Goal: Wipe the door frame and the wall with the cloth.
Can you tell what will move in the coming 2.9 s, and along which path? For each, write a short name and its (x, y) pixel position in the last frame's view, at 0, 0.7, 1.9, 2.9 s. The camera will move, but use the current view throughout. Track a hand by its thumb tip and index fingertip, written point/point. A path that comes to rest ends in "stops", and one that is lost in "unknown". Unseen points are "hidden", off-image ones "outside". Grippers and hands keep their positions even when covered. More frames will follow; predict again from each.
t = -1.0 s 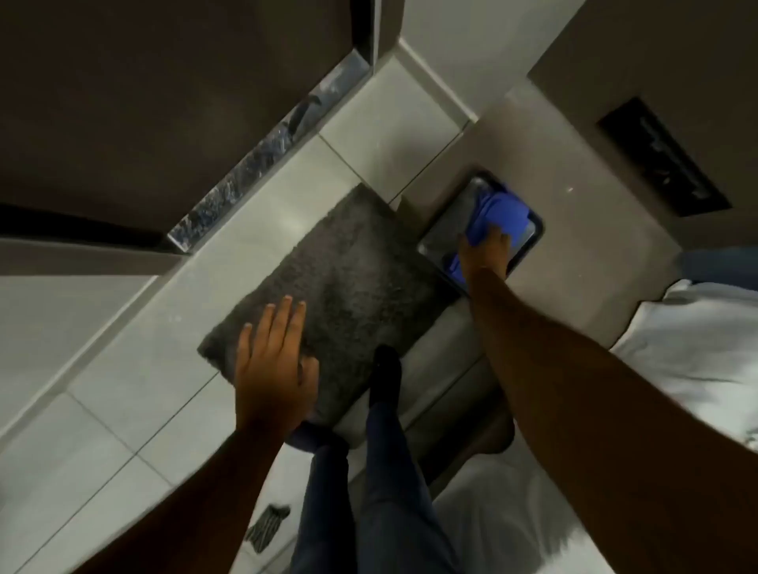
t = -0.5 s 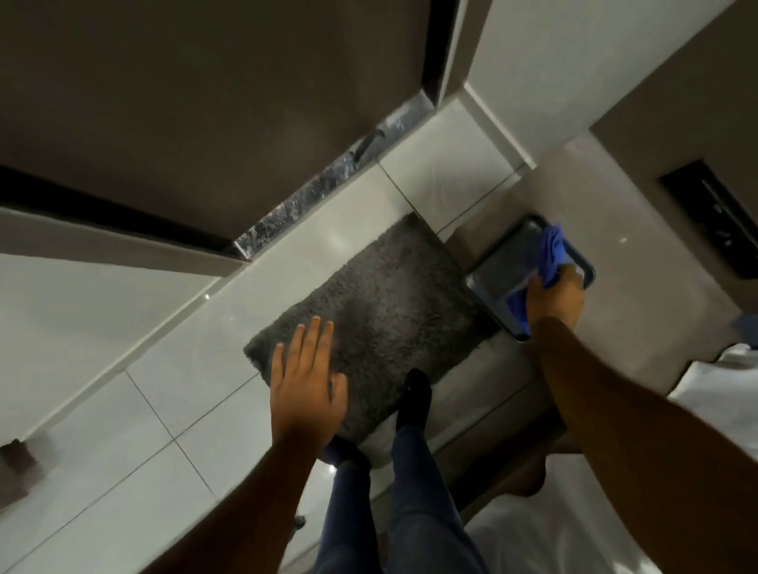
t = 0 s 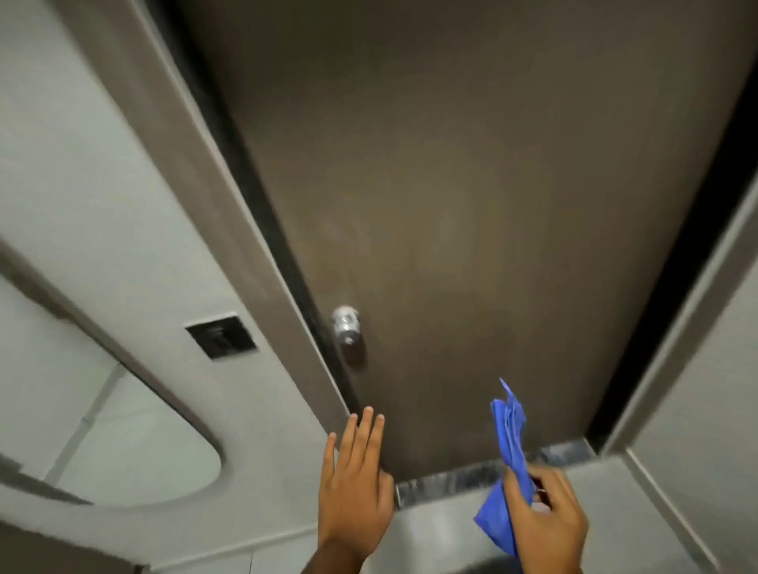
blue cloth: (507, 467) (157, 116) (92, 6) (208, 229)
left hand: (379, 472)/(377, 416) (74, 100)/(11, 21) (88, 105)/(19, 26) (84, 99)/(28, 29)
right hand: (509, 470)/(509, 476) (159, 159)/(166, 146) (96, 72)/outside (234, 261)/(201, 248)

